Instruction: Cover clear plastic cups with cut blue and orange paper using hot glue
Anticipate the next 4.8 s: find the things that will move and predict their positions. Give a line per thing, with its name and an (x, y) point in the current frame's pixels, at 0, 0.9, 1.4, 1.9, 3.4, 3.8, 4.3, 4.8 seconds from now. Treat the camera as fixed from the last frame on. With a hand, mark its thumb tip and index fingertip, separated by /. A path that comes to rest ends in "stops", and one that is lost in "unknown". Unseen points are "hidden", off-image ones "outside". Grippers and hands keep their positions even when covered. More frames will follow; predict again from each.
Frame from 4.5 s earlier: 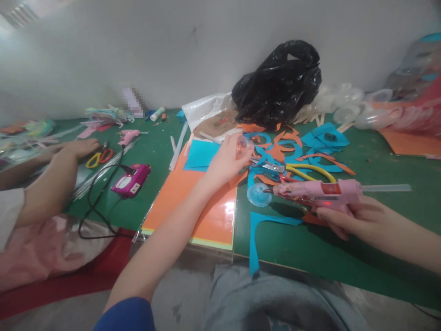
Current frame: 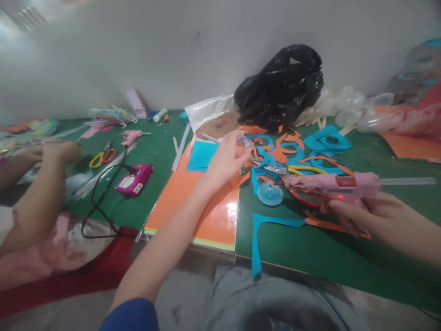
large pink hot glue gun: (343, 186) hidden hidden (387, 163) stops
clear plastic cup with hole: (244, 144) (247, 140) (273, 168) (280, 178) (275, 180) (273, 180) (271, 179) (272, 185)
left hand: (251, 148)/(245, 136) (257, 144)/(251, 123) (275, 180)/(289, 158) (280, 192)/(287, 173) (272, 194)/(271, 188) (272, 194)/(273, 186) (272, 203)/(269, 180) (269, 202)/(268, 184)

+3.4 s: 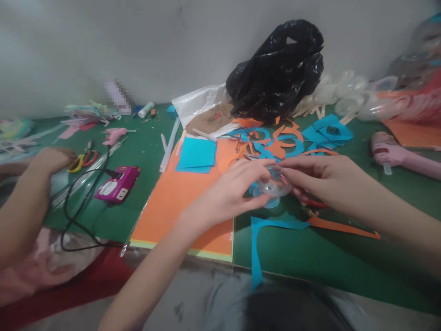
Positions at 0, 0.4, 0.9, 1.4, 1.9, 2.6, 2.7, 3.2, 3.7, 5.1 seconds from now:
clear plastic cup with hole: (275, 180) (273, 180) (269, 178) (271, 185) (272, 185) (272, 185) (271, 186) (271, 185) (272, 187) (251, 166)
plastic cup with blue paper base: (267, 197) (267, 197) (263, 192) (261, 193) (262, 192) (261, 192) (261, 192) (261, 192) (262, 193) (257, 182)
scissors with red and yellow handles: (310, 200) (310, 200) (310, 200) (310, 200) (310, 200) (310, 200) (310, 200) (310, 200) (310, 200) (284, 168)
left hand: (272, 197)/(271, 189) (273, 197)/(273, 187) (271, 205)/(267, 179) (269, 204)/(267, 184) (267, 204)/(267, 184) (269, 204)/(267, 184) (269, 204)/(267, 183) (268, 203)/(267, 184) (265, 204)/(268, 181) (263, 189)/(258, 174)
right hand: (277, 167)/(268, 176) (273, 171)/(269, 180) (272, 178)/(268, 169) (272, 190)/(262, 169) (273, 191)/(264, 173) (273, 191)/(265, 171) (271, 194)/(264, 174) (270, 190)/(264, 175) (269, 195)/(262, 167) (289, 181)/(296, 180)

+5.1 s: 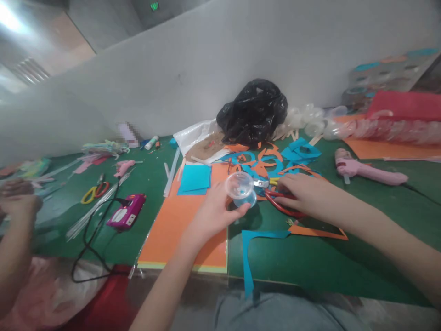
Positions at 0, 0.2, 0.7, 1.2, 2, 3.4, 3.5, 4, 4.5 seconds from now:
clear plastic cup with hole: (239, 187) (235, 182) (242, 171) (251, 147) (253, 167) (255, 171) stops
plastic cup with blue paper base: (244, 200) (241, 195) (246, 190) (253, 165) (251, 181) (253, 184) stops
scissors with red and yellow handles: (269, 186) (268, 185) (266, 185) (274, 165) (274, 170) stops
left hand: (250, 205)/(245, 193) (247, 199)/(242, 182) (250, 197)/(247, 178) (260, 165)/(253, 162) (258, 185)/(250, 180) (258, 188)/(252, 182) stops
right hand: (275, 196)/(282, 195) (278, 195)/(280, 191) (278, 188)/(282, 186) (286, 174)/(285, 171) (285, 179)/(291, 178) (282, 180)/(283, 180) (281, 181)/(282, 180) (280, 183)/(278, 183) (316, 124)/(317, 127)

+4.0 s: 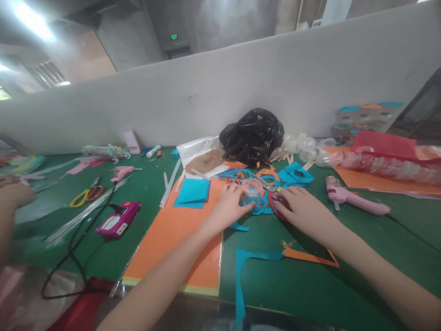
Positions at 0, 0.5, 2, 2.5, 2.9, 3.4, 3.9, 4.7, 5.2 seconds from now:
clear plastic cup with hole: (252, 190) (252, 190) (253, 192) (254, 192) (253, 193) (254, 193) (255, 193) (262, 198) (261, 197)
clear plastic cup: hidden hidden hidden (309, 136) (276, 167) (280, 172) (253, 167) (218, 146) (219, 147)
right hand: (276, 202)/(274, 203) (309, 151)/(310, 154) unknown

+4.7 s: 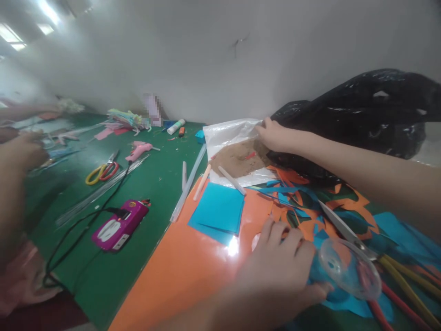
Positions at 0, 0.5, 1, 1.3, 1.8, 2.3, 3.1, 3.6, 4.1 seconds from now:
clear plastic cup with hole: (346, 267) (344, 264) (346, 266) (347, 267) (344, 264) (344, 263) (338, 257) stops
clear plastic cup: (261, 134) (263, 136) (261, 141) (261, 142) (260, 143) (259, 139) (297, 139) (382, 240) (378, 258)
right hand: (262, 140)/(255, 133) (267, 139)/(262, 132) (260, 144)/(263, 145) (258, 145)/(263, 147) (251, 138)/(254, 141) (255, 132)/(254, 137) (297, 130)/(290, 135) (403, 250)/(378, 223) (389, 279)/(357, 238)

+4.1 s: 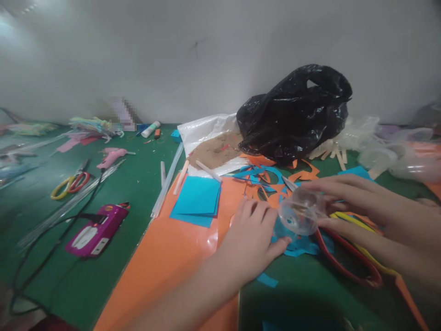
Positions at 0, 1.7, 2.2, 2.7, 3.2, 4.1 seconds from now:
clear plastic cup with hole: (296, 219) (286, 212) (287, 211) (283, 210) stops
plastic cup with blue paper base: (290, 238) (283, 232) (284, 232) (280, 231) stops
clear plastic cup: (308, 204) hidden (395, 136) hidden hidden hidden
blue paper square: (197, 198) (197, 198) (197, 198) (197, 198) (207, 197) (182, 140)
left hand: (291, 240)/(277, 216) (284, 235)/(275, 214) (284, 236)/(275, 214) (286, 235)/(276, 203) (223, 209)/(212, 192) (174, 165)/(172, 150)

